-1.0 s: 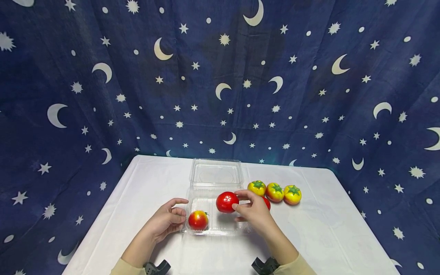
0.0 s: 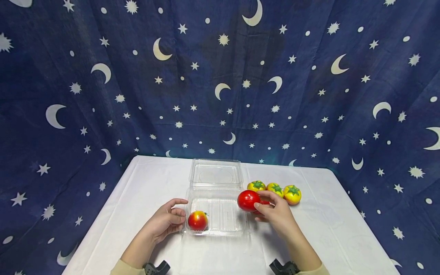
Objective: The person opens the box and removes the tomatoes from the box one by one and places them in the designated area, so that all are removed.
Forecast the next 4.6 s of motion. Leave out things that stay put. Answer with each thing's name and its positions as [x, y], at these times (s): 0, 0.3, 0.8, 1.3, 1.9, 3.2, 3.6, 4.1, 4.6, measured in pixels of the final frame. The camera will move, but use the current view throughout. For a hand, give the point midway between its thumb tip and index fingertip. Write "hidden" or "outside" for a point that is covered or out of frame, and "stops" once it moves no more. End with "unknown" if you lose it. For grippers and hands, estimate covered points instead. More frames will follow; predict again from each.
red tomato: [248, 201] [254, 201] [264, 201] [274, 202] [282, 206] [281, 208] stops
right hand: [257, 200] [263, 200] [274, 200] [282, 202] [290, 205] stops

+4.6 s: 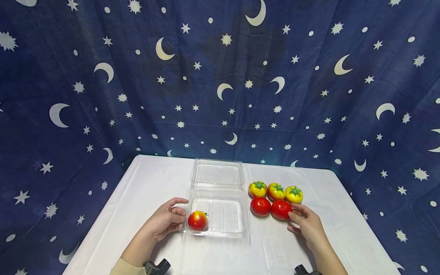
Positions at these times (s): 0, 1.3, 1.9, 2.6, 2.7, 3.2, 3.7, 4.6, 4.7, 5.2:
right hand: [292, 209] [295, 203] [276, 202] [252, 205] [249, 205] [237, 206] [226, 207] [212, 213] [211, 213] [204, 215]

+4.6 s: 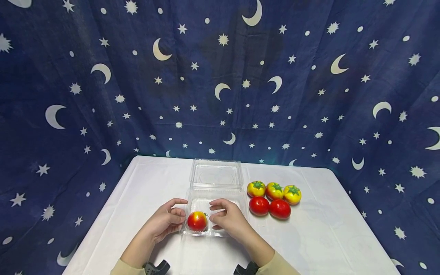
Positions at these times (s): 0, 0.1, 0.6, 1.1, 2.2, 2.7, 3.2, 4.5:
red tomato with yellow top: [197, 222] [197, 222] [197, 222] [197, 221] [198, 217] [199, 213] [202, 210] [221, 204]
right hand: [211, 213] [209, 213] [203, 216] [200, 218] [201, 214] [203, 210] [207, 207] [228, 202]

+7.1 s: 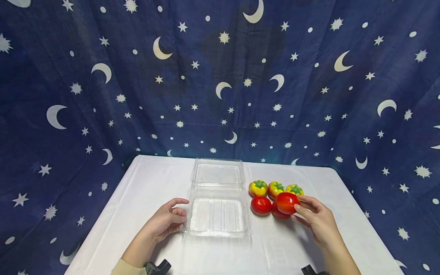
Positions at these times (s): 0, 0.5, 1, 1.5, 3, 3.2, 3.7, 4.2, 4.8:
red tomato with yellow top: [287, 203] [302, 205] [306, 207] [305, 211] [304, 213] [305, 213] [304, 213] stops
right hand: [297, 201] [313, 204] [316, 208] [315, 211] [317, 211] [319, 212] [317, 212] [319, 212] [324, 210]

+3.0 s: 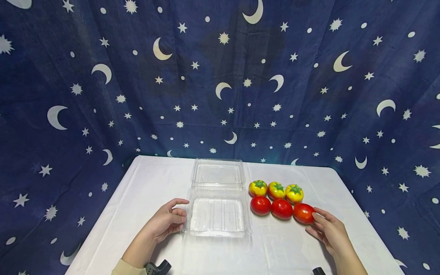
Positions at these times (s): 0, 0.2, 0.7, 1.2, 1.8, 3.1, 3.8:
left hand: [188, 211] [188, 211] [188, 211] [188, 211] [187, 211] [174, 193] [167, 186]
right hand: [317, 211] [319, 212] [317, 212] [319, 211] [323, 209] [315, 198] [293, 193]

